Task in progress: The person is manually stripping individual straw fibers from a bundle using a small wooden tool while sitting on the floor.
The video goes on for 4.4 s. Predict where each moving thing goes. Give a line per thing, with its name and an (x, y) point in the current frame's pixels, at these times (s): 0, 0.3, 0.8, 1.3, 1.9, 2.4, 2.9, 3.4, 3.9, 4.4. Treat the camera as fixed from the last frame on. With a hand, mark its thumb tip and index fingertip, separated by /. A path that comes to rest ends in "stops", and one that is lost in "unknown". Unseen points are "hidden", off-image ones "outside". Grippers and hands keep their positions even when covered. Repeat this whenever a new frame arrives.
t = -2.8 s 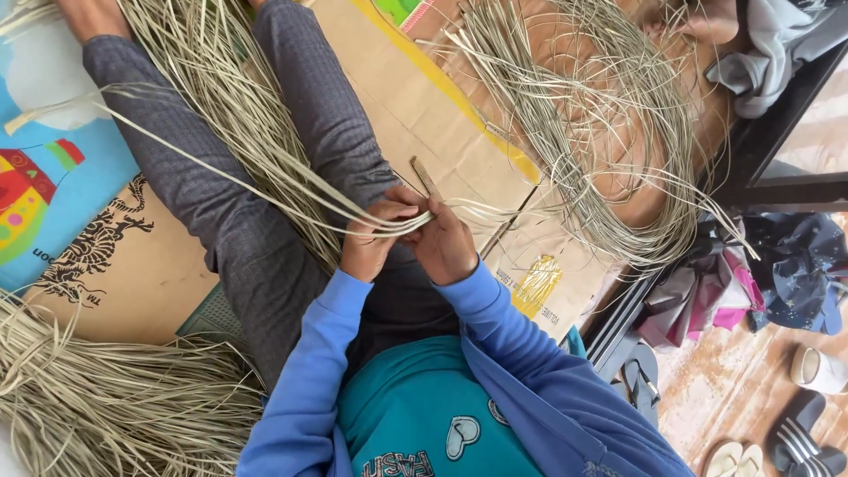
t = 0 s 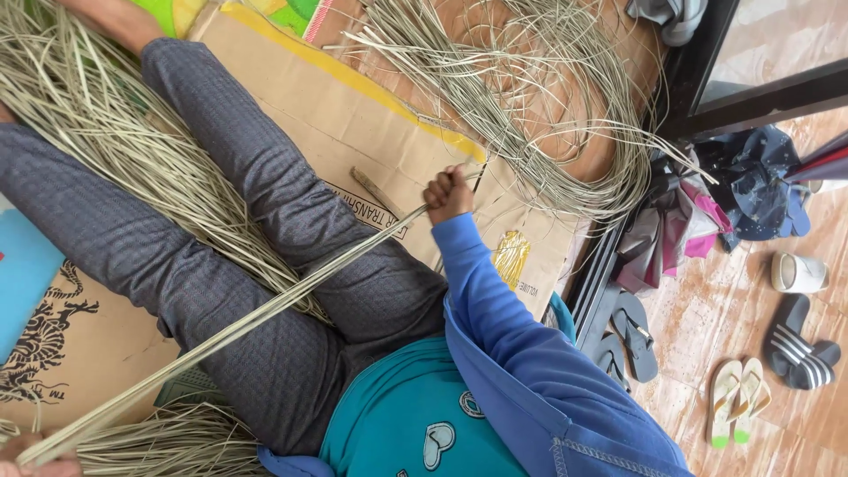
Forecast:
small bunch of straw strips: (245, 322) (303, 283) (307, 300) (14, 148) (154, 82) (157, 132) (503, 295) (151, 41) (125, 108) (180, 179)
left hand: (36, 462)/(57, 447) (114, 395)/(131, 386) (137, 390)/(142, 379) (50, 210)/(42, 207) (153, 137)/(146, 135) (229, 193)/(231, 189) (383, 347)/(376, 351) (255, 220)/(252, 222) (185, 191)/(187, 193) (266, 240)/(265, 243)
right hand: (464, 164)/(454, 171) (514, 145)/(514, 154) (445, 127)/(450, 142) (246, 157)/(231, 124) (277, 196)/(268, 192) (268, 172)/(220, 192) (610, 225)/(630, 210) (154, 44)/outside (243, 183)/(241, 181) (256, 184)/(248, 184)

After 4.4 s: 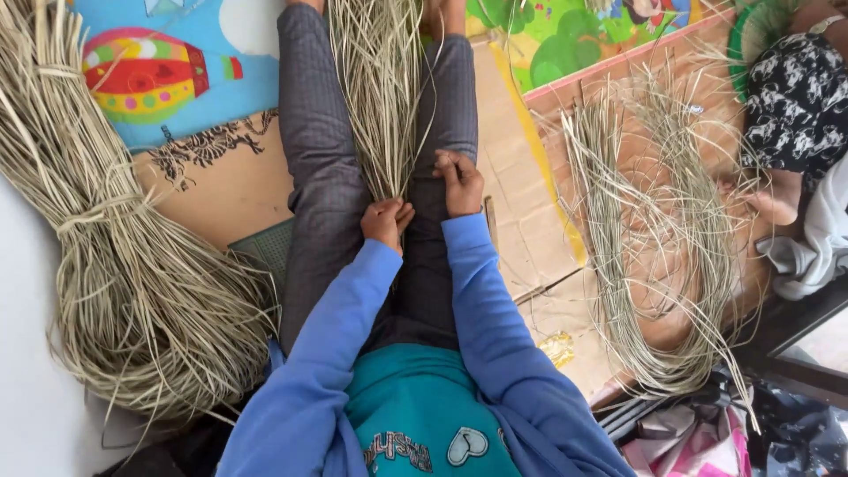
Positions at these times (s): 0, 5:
left hand: (397, 198)/(393, 199) (461, 262)/(461, 263)
right hand: (443, 157)/(437, 152) (566, 230)/(573, 228)

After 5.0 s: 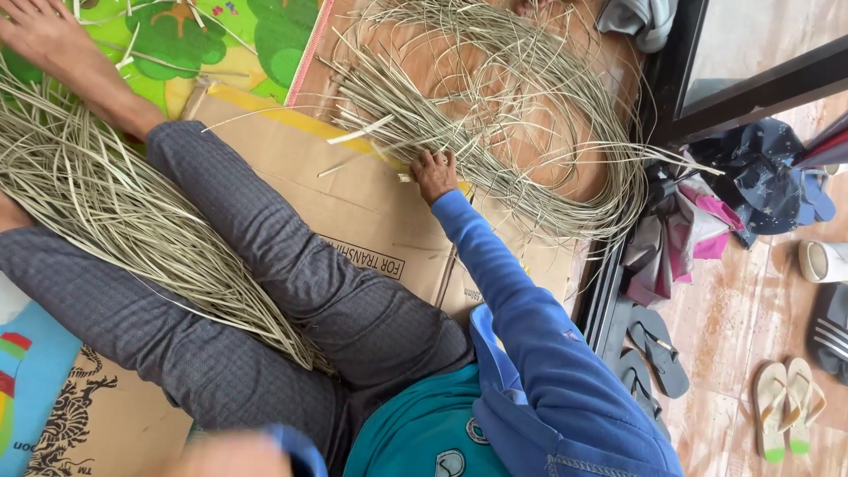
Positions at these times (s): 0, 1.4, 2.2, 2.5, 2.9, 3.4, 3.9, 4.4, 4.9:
long split straw strip: hidden (388, 239) (333, 295) (316, 261) (320, 286) (234, 349) (352, 317) (263, 351) (245, 352)
left hand: outside/(157, 472) (390, 241)/(388, 241) unknown
right hand: (412, 173)/(415, 166) (396, 243)/(394, 229) (483, 181)/(479, 175) (476, 194)/(461, 184) (462, 226)/(443, 217) (484, 201)/(477, 193) (587, 182)/(595, 161) (528, 200)/(507, 189) (393, 261)/(370, 262)

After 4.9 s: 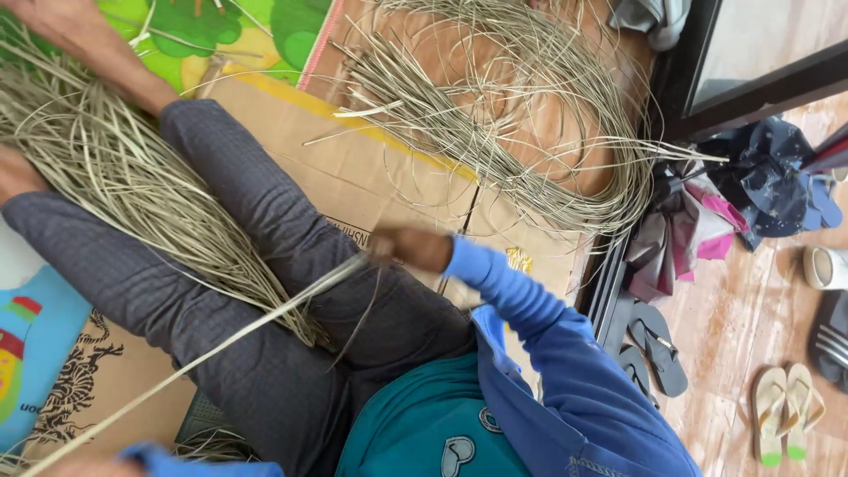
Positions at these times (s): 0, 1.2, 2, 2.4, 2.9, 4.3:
small flat wooden tool: hidden hidden hidden (556, 131) (488, 153) hidden
long split straw strip: (245, 331) (259, 109) (191, 209) (157, 217) (167, 220) (158, 216)
curved loose pile of thin straw fibers: (517, 113) (509, 119) (499, 115) (493, 106) (494, 118) (511, 106)
left hand: (100, 379)/(82, 374) (132, 228)/(144, 215) (293, 242)/(296, 242) (288, 250)/(288, 247) (295, 252)/(293, 251) (296, 251)/(295, 246)
right hand: (396, 248)/(374, 247) (543, 224)/(529, 196) (620, 166)/(639, 165) (552, 126)/(576, 95) (482, 137)/(462, 123) (439, 128)/(444, 129)

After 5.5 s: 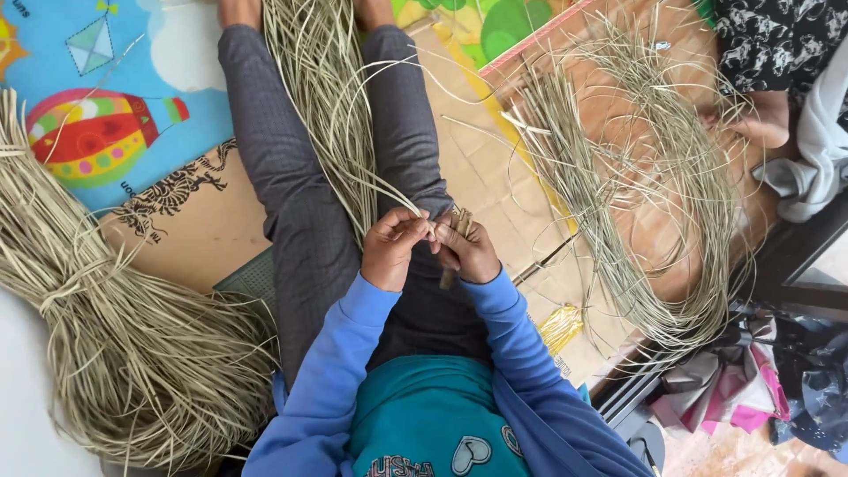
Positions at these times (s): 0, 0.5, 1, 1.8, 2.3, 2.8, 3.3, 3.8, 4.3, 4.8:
small flat wooden tool: (454, 248) (452, 241) (456, 242) (464, 246) (499, 190) (843, 228) (464, 254) (428, 234) (536, 211) (461, 283)
long split straw strip: (338, 133) (335, 120) (339, 115) (477, 211) (462, 250) (330, 113) (461, 212) (468, 177) (435, 269) (474, 199)
left hand: (429, 222)/(426, 214) (422, 226)/(418, 220) (414, 224)/(414, 222) (430, 256)/(423, 263) (426, 311)/(426, 315) (279, 299)/(292, 289) (425, 281)/(436, 291) (424, 285)/(421, 289) (325, 343)/(334, 344) (436, 310)/(445, 309)
right hand: (440, 223)/(433, 241) (430, 230)/(426, 230) (419, 237)/(418, 230) (436, 249)/(439, 248) (486, 174)/(496, 199) outside (433, 257)/(443, 261) (420, 231)/(439, 248) (538, 185)/(542, 210) (435, 282)/(454, 290)

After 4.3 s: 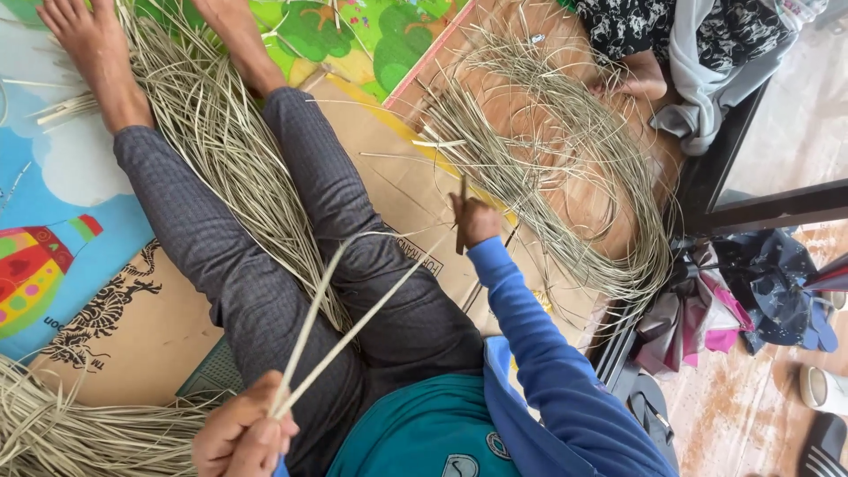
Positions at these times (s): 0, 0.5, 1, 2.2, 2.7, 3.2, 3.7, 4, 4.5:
small flat wooden tool: (461, 215) (390, 312) (379, 290) (352, 297) (351, 271) (429, 219) (367, 330) (356, 286) (447, 199)
long split straw strip: (378, 305) (375, 231) (396, 247) (336, 318) (349, 310) (330, 277) (384, 262) (338, 243) (290, 279)
left hand: (276, 421)/(285, 419) (381, 345)/(388, 341) (380, 323)/(377, 324) (328, 327)/(327, 362) (343, 322)/(340, 359) (308, 394)/(313, 410) (359, 354)/(356, 365) (365, 371)/(360, 390) (251, 442)/(255, 461)
right hand: (453, 191)/(467, 212) (364, 321)/(388, 320) (361, 303)/(384, 303) (339, 287)/(342, 302) (325, 260)/(363, 262) (433, 196)/(422, 202) (347, 327)/(365, 337) (333, 275)/(364, 288) (428, 191)/(436, 200)

